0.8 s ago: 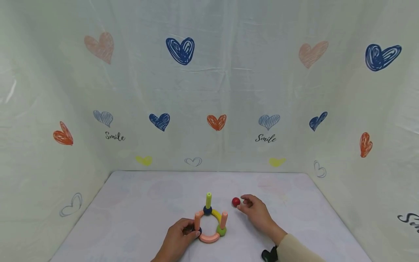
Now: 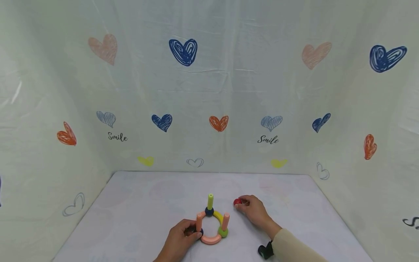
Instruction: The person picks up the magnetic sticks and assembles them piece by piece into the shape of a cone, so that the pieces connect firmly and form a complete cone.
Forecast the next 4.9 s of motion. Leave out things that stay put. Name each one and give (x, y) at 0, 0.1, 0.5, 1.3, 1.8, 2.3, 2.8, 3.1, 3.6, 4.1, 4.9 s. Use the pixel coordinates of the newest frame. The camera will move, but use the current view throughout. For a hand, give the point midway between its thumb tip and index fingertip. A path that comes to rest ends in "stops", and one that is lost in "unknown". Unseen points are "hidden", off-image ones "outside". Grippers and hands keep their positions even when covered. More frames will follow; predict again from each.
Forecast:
red magnetic ball: (238, 202) (237, 203) (235, 192) (212, 191) (212, 192) (212, 192) (212, 193) (212, 193) (212, 193) (211, 194) (209, 201)
right hand: (236, 205) (236, 206) (232, 195) (209, 193) (208, 194) (209, 195) (208, 197) (208, 197) (209, 196) (209, 197) (207, 204)

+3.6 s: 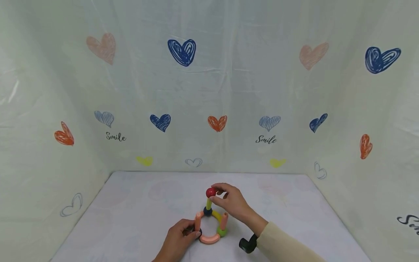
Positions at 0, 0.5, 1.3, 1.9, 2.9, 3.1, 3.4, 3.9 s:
red magnetic ball: (211, 193) (210, 194) (207, 200) stops
straight pink magnetic stick: (198, 222) (199, 220) (201, 217) stops
left hand: (199, 230) (199, 229) (199, 226) (200, 228) (203, 220) (203, 219) (207, 205) (209, 203)
right hand: (208, 195) (208, 197) (205, 204) (205, 205) (226, 214) (224, 219) (222, 221) (217, 222)

